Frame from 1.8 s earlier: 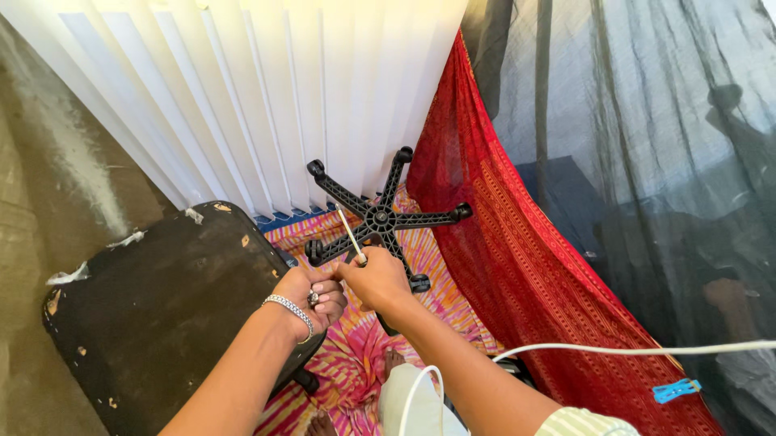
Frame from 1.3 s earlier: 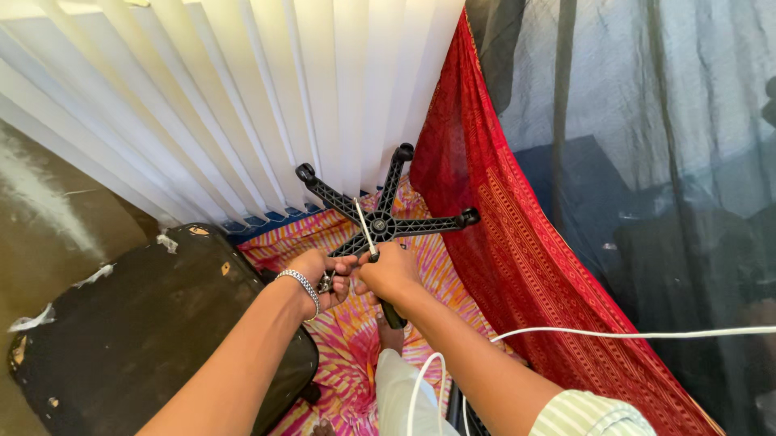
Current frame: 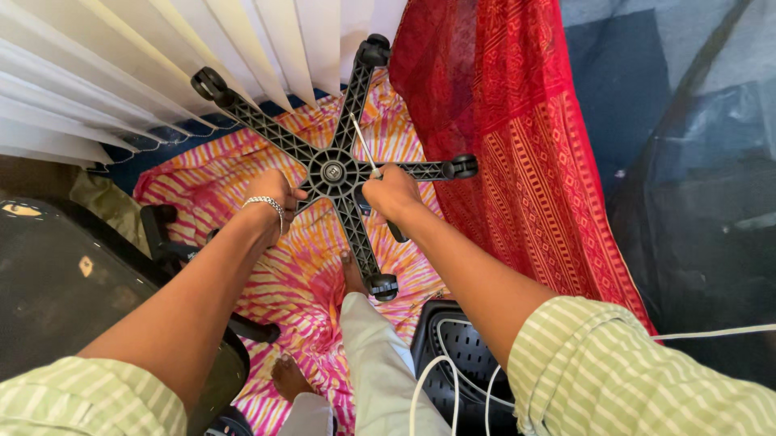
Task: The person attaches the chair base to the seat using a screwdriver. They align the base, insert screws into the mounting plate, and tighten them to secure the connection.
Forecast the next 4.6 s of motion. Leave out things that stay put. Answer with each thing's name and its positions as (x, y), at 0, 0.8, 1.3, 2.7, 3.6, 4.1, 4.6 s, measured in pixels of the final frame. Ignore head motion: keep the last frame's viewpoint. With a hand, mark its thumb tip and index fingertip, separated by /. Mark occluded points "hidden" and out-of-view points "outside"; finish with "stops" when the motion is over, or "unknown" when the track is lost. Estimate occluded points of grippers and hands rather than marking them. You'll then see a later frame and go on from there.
black-handled screwdriver: (378, 179) (387, 184) (378, 189) (348, 210) outside outside outside
five-legged chair base with column and mounting plate: (333, 173) (339, 172) (344, 174) (278, 188) outside outside outside
left hand: (283, 190)/(298, 194) (327, 164)/(317, 186) (335, 168)/(321, 188) (241, 202)/(206, 250) outside unknown
right hand: (374, 186)/(373, 182) (359, 166)/(374, 187) (352, 167)/(354, 185) (282, 177)/(309, 200) outside unknown

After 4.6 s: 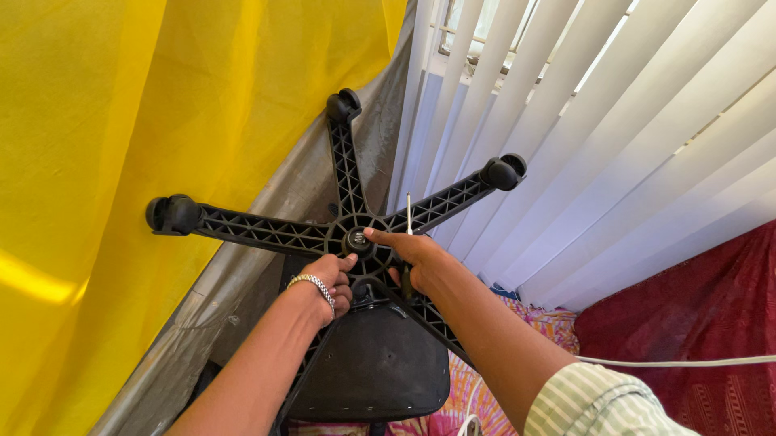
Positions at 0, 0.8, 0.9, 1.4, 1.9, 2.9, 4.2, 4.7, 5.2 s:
black-handled screwdriver: (409, 248) (397, 274) (396, 284) (402, 311) (421, 341) (438, 369) (473, 390) (491, 411) (486, 416)
five-legged chair base with column and mounting plate: (360, 245) (382, 255) (380, 255) (374, 276) (400, 279) (439, 312) stops
black chair seat: (364, 345) (364, 345) (364, 345) (364, 345) (364, 345) (379, 365) (391, 337) (408, 335) (423, 337)
left hand: (352, 254)/(334, 269) (360, 270)/(350, 279) (362, 264)/(349, 277) (335, 298)/(302, 314) (344, 252)/(329, 269) (315, 333)/(298, 338) (321, 327)/(301, 331) (346, 327)/(324, 324) (363, 337)/(346, 331)
right hand: (368, 230)/(383, 254) (376, 273)/(380, 282) (373, 282)/(379, 289) (382, 311)/(386, 307) (401, 334)/(405, 330) (425, 380)/(440, 356) (456, 395)/(483, 363) (474, 415)/(503, 384) (469, 419)/(490, 402)

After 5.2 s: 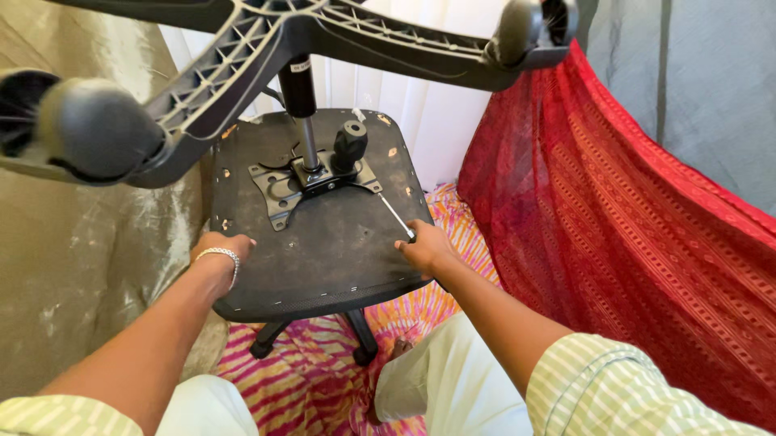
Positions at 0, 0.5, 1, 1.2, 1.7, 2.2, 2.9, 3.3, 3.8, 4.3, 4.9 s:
black-handled screwdriver: (411, 235) (381, 218) (354, 227) (355, 217) (354, 217) (337, 198) (339, 184) (332, 195) (338, 188) (347, 168) (348, 180)
five-legged chair base with column and mounting plate: (297, 85) (297, 85) (297, 85) (297, 85) (297, 85) (326, 131) (316, 120) (306, 115) (318, 123) (323, 122) (325, 125)
left hand: (251, 241)/(230, 249) (272, 236)/(289, 241) (281, 240)/(292, 247) (294, 229)/(294, 237) (299, 201)/(286, 199) (289, 186)/(285, 176) (274, 189)/(272, 182) (270, 185)/(255, 185) (275, 185)/(262, 187) (284, 192)/(270, 194) (299, 200)/(278, 199)
right hand: (397, 244)/(410, 225) (358, 229)/(371, 204) (339, 239)/(350, 217) (342, 230)/(350, 209) (343, 226)/(348, 207) (314, 211)/(341, 190) (318, 205)/(337, 176) (309, 201)/(343, 193) (325, 200)/(347, 202) (333, 189)/(354, 185) (346, 191)/(354, 187)

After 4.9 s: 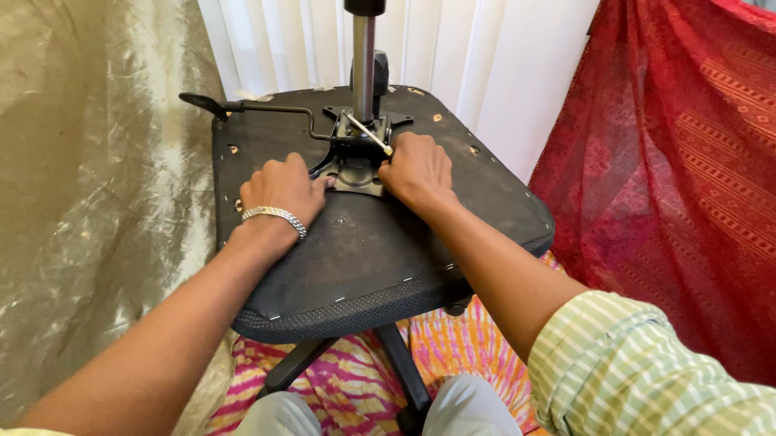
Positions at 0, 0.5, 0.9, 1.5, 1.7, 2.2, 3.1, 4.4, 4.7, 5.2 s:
black-handled screwdriver: (389, 151) (412, 148) (434, 169) (429, 168) (427, 163) (427, 163) (437, 171) (436, 173) stops
five-legged chair base with column and mounting plate: (364, 22) (379, 29) (370, 28) (367, 33) (367, 32) (363, 30) (359, 23) (354, 20) (356, 22) (354, 27)
left hand: (322, 178)/(293, 179) (309, 175)/(295, 182) (328, 191)/(309, 190) (331, 207)/(322, 202) (335, 206)/(324, 201) (333, 203)/(331, 199) (313, 191)/(299, 192) (307, 197)/(300, 195) stops
right hand: (387, 165)/(398, 162) (415, 167)/(419, 162) (417, 182)/(421, 178) (417, 182)/(426, 179) (413, 179)/(427, 174) (414, 179)/(426, 170) (426, 191)/(425, 191) stops

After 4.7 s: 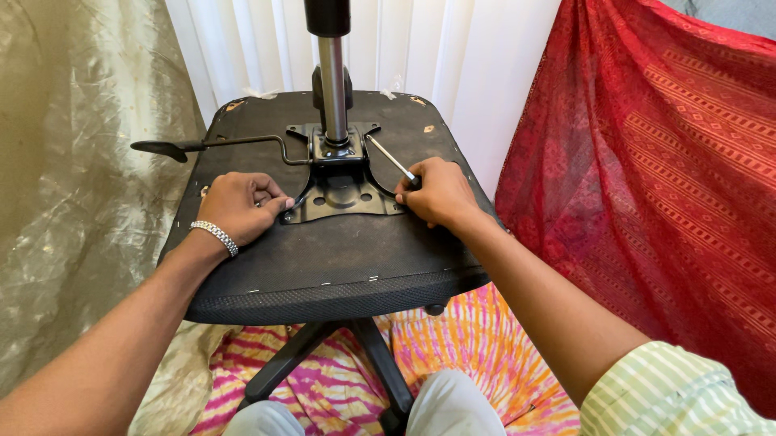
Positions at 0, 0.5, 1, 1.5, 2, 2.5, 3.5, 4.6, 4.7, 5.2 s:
black-handled screwdriver: (411, 178) (413, 183) (357, 168) (325, 189) (322, 173) (312, 180) (308, 194) (304, 131) (297, 134) (277, 133)
left hand: (287, 201)/(280, 199) (286, 204)/(279, 201) (257, 184)/(293, 176) (244, 181)/(318, 175) (251, 190)/(259, 194) (287, 225)/(285, 204) (291, 220)/(284, 206) (293, 221)/(283, 213) stops
right hand: (401, 197)/(402, 197) (399, 200)/(399, 199) (321, 183)/(326, 180) (301, 213)/(301, 205) (302, 195)/(303, 188) (298, 203)/(298, 198) (300, 217)/(296, 200) (280, 100)/(311, 58) (269, 105)/(298, 62) (261, 96)/(254, 16)

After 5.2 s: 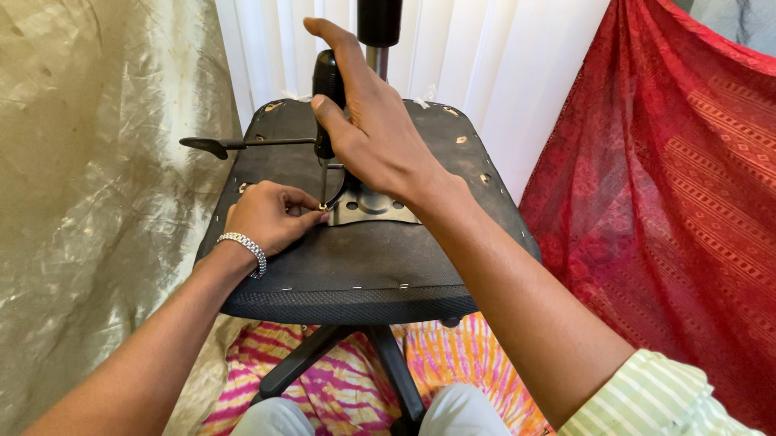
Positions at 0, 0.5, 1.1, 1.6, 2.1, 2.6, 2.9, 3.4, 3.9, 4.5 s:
black-handled screwdriver: (325, 133) (320, 134) (316, 129) (316, 129) (324, 132) (314, 129) (318, 130) (315, 134) (314, 132) (396, 192)
left hand: (326, 217)/(314, 209) (326, 213)/(318, 207) (323, 211)/(319, 203) (318, 203)/(317, 197) (328, 219)/(317, 208) (326, 216)/(322, 208) (328, 216)/(311, 210) (328, 221)/(317, 207) (327, 220)/(321, 208) (322, 213)/(319, 206)
right hand: (312, 95)/(316, 15) (299, 84)/(292, 13) (308, 74)/(289, 22) (287, 89)/(295, 32) (276, 102)/(302, 48) (284, 99)/(289, 36) (267, 102)/(293, 30) (268, 111)/(286, 44) (277, 93)/(283, 37) (332, 150)/(343, 153)

